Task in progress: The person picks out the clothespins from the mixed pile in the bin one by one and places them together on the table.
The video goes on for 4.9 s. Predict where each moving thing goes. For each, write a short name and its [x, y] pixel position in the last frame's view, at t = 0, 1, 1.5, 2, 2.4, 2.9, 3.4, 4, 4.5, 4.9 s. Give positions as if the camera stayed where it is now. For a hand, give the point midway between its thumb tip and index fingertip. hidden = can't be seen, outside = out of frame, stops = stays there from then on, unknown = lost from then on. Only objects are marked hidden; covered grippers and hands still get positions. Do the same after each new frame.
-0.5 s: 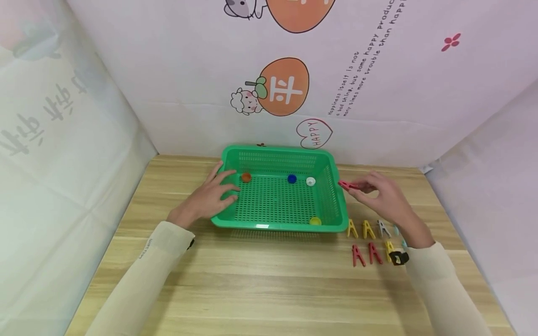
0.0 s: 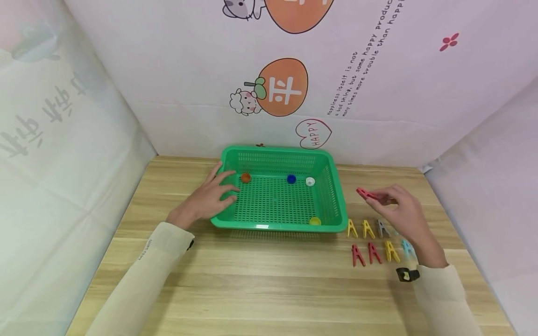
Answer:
red clothespin: [367, 195] [408, 221] [418, 230] [421, 238] [423, 242] [422, 245] [423, 247] stops
right hand: [373, 199] [416, 224] [426, 234] [429, 243] [432, 247] [432, 248] [431, 251] [431, 250] [434, 241] [423, 227]

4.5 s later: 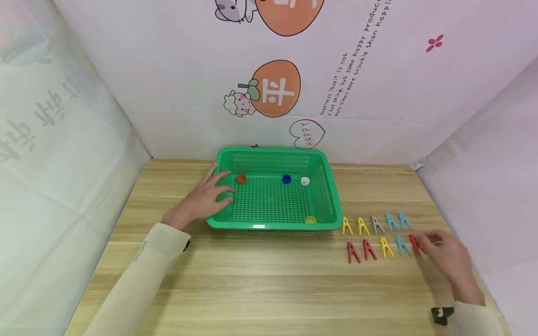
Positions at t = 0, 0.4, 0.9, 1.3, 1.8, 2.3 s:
left hand: [238, 196] [240, 196] [244, 187] [248, 171] [238, 154] [233, 153]
right hand: [426, 236] [415, 223] [390, 193] [360, 169] [335, 157] [324, 157]

